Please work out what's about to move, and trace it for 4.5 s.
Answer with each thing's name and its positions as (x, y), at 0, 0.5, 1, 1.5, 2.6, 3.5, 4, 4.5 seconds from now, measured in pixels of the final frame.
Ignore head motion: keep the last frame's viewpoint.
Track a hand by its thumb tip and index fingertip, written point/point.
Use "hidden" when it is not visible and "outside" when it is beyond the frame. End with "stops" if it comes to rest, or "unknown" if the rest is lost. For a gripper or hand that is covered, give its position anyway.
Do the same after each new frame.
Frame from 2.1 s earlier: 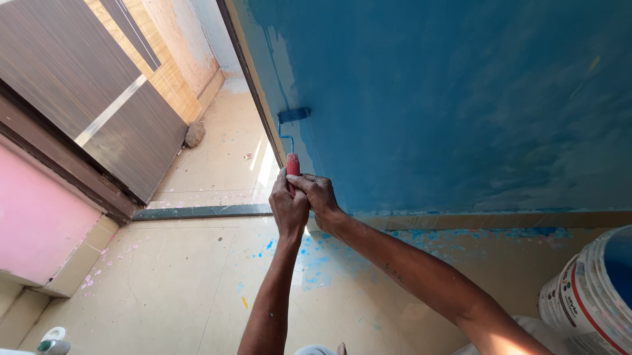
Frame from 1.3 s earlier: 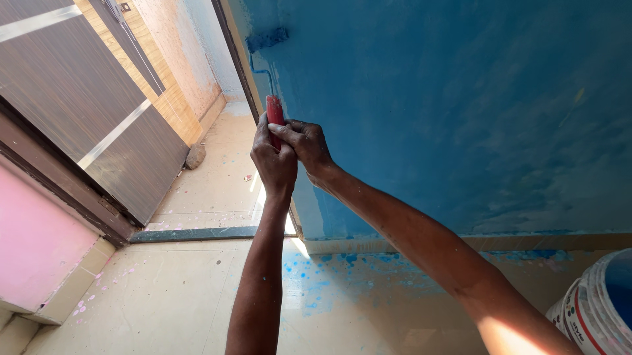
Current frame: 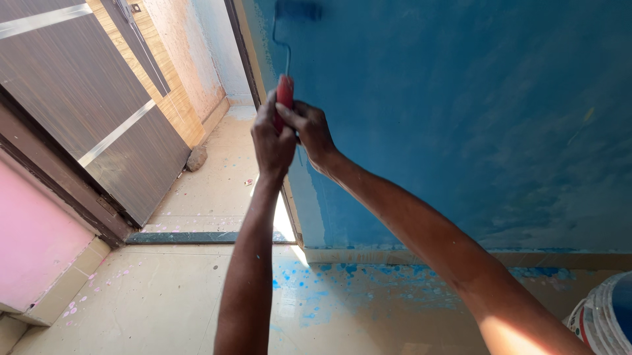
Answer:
small blue paint roller with red handle: (285, 79) (290, 149) (319, 210) (281, 134) (258, 81) (280, 139) (260, 48) (261, 57)
left hand: (280, 118)/(276, 86) (287, 179)/(281, 154) (323, 231)/(316, 211) (282, 168)/(273, 142) (261, 122)/(254, 91) (282, 171)/(274, 142) (265, 97)/(253, 58) (268, 102)/(258, 65)
right hand: (283, 107)/(275, 111) (288, 171)/(285, 175) (319, 229)/(317, 232) (280, 159)/(277, 162) (258, 110)/(255, 114) (279, 163)/(279, 169) (260, 79)/(256, 89) (262, 83)/(261, 94)

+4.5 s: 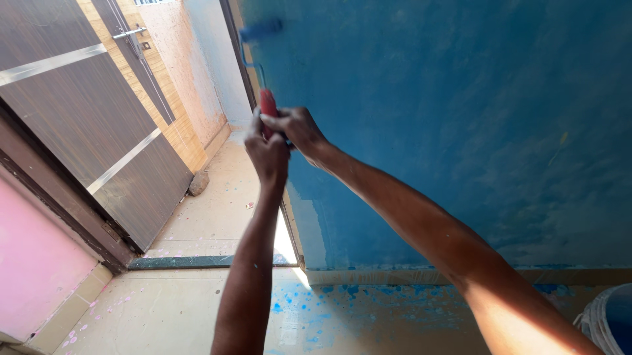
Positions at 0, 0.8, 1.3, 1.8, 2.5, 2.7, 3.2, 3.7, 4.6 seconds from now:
small blue paint roller with red handle: (266, 93) (255, 67) (263, 99) (276, 69) (312, 229) (319, 262) (323, 279) (310, 249) (289, 234)
left hand: (273, 132)/(263, 99) (267, 110)/(268, 88) (257, 140)/(254, 109) (280, 113)/(266, 72) (313, 252)/(308, 226) (319, 280)/(315, 260) (324, 296)/(317, 278) (313, 270)/(308, 250) (293, 256)/(286, 238)
right hand: (267, 116)/(266, 124) (259, 95)/(259, 108) (260, 121)/(254, 127) (275, 91)/(269, 98) (308, 246)/(308, 251) (316, 278)/(315, 283) (321, 295)/(318, 298) (309, 267)/(309, 270) (287, 252)/(287, 252)

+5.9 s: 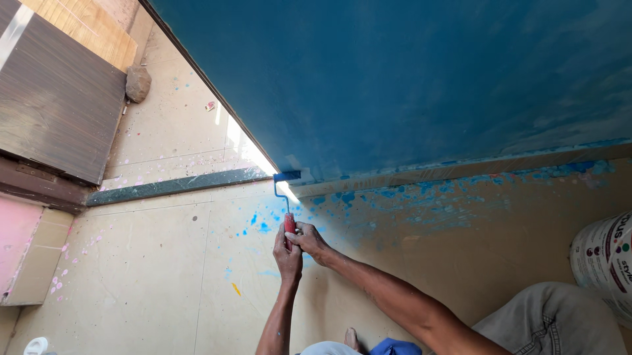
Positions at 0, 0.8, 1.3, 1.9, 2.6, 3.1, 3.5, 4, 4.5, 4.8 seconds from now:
small blue paint roller with red handle: (289, 216) (298, 215) (308, 222) (316, 220) (324, 210) (332, 204) (334, 210) (334, 208) (338, 208) (304, 169)
left hand: (293, 234)/(286, 216) (301, 236)/(294, 221) (312, 239)/(305, 223) (319, 237)/(312, 222) (328, 231)/(321, 214) (336, 227)/(328, 211) (338, 231)/(330, 214) (338, 228)/(330, 211) (345, 226)/(336, 208) (317, 197)/(302, 177)
right hand: (284, 233)/(282, 231) (296, 234)/(293, 230) (307, 238)/(303, 234) (315, 236)/(312, 232) (326, 231)/(321, 227) (334, 228)/(330, 222) (334, 230)/(331, 226) (332, 228)/(329, 224) (338, 226)/(335, 220) (310, 195)/(306, 189)

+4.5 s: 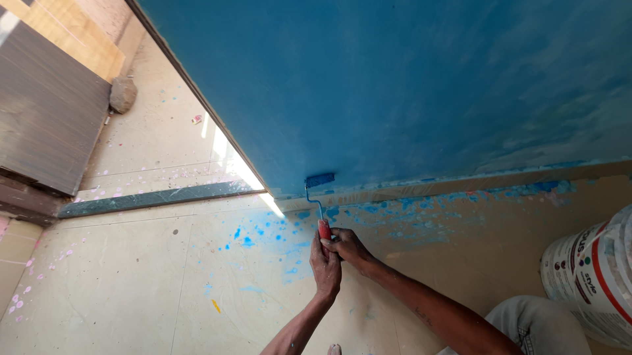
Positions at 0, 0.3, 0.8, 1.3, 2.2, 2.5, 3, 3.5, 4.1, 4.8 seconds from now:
small blue paint roller with red handle: (323, 223) (290, 182) (309, 209) (290, 158) (343, 160) (320, 6) (366, 81) outside outside outside
left hand: (329, 241)/(320, 222) (302, 211)/(288, 190) (313, 229)/(302, 209) (294, 190)/(281, 162) (353, 182)/(337, 162) (335, 67)/(319, 22) (389, 109)/(369, 82) outside outside outside
right hand: (322, 240)/(319, 235) (295, 209)/(292, 203) (307, 228)/(304, 222) (288, 183)/(283, 175) (339, 179)/(335, 165) (325, 55)/(316, 45) (367, 101)/(354, 101) outside/(410, 25) outside outside

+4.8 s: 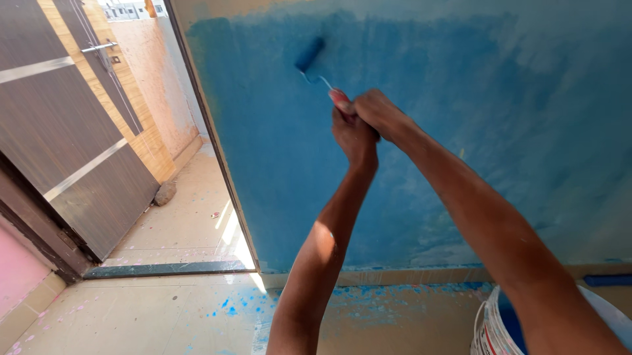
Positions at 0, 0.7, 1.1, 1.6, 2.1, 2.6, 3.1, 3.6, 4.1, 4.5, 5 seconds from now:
small blue paint roller with red handle: (335, 93) (327, 133) (314, 93) (328, 76) (336, 116) (342, 187) (359, 121) (368, 100) (375, 157) (364, 132) (393, 77)
left hand: (360, 106)/(355, 105) (333, 152)/(327, 138) (316, 110)/(314, 111) (319, 95)/(321, 89) (335, 139)/(333, 125) (344, 203)/(340, 184) (357, 145)/(355, 129) (382, 125)/(374, 105) (382, 177)/(373, 160) (362, 154)/(359, 137) (380, 98)/(381, 88)
right hand: (343, 106)/(352, 123) (325, 142)/(319, 154) (309, 103)/(299, 116) (319, 89)/(301, 98) (331, 130)/(320, 138) (337, 196)/(329, 196) (356, 136)/(345, 146) (369, 116)/(361, 126) (375, 167)/(365, 173) (361, 146)/(350, 151) (385, 85)/(362, 93)

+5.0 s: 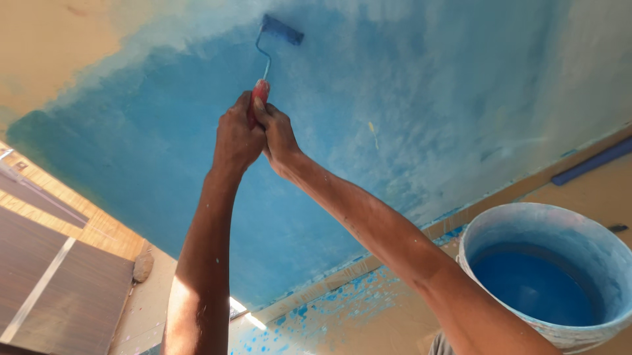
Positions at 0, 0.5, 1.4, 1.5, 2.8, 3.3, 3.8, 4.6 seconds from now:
small blue paint roller with red handle: (263, 85) (287, 102) (282, 127) (320, 156) (281, 159) (292, 190) (314, 218) (243, 159)
left hand: (259, 112)/(258, 99) (293, 126)/(287, 112) (315, 136)/(298, 133) (342, 166)/(321, 160) (303, 179)/(281, 169) (310, 197)/(296, 191) (325, 230)/(312, 219) (264, 170)/(259, 162)
right hand: (257, 97)/(242, 113) (286, 119)/(279, 132) (295, 138)/(311, 149) (323, 168)/(332, 173) (291, 177)/(293, 180) (299, 200)/(310, 204) (316, 226)/(319, 232) (251, 169)/(269, 180)

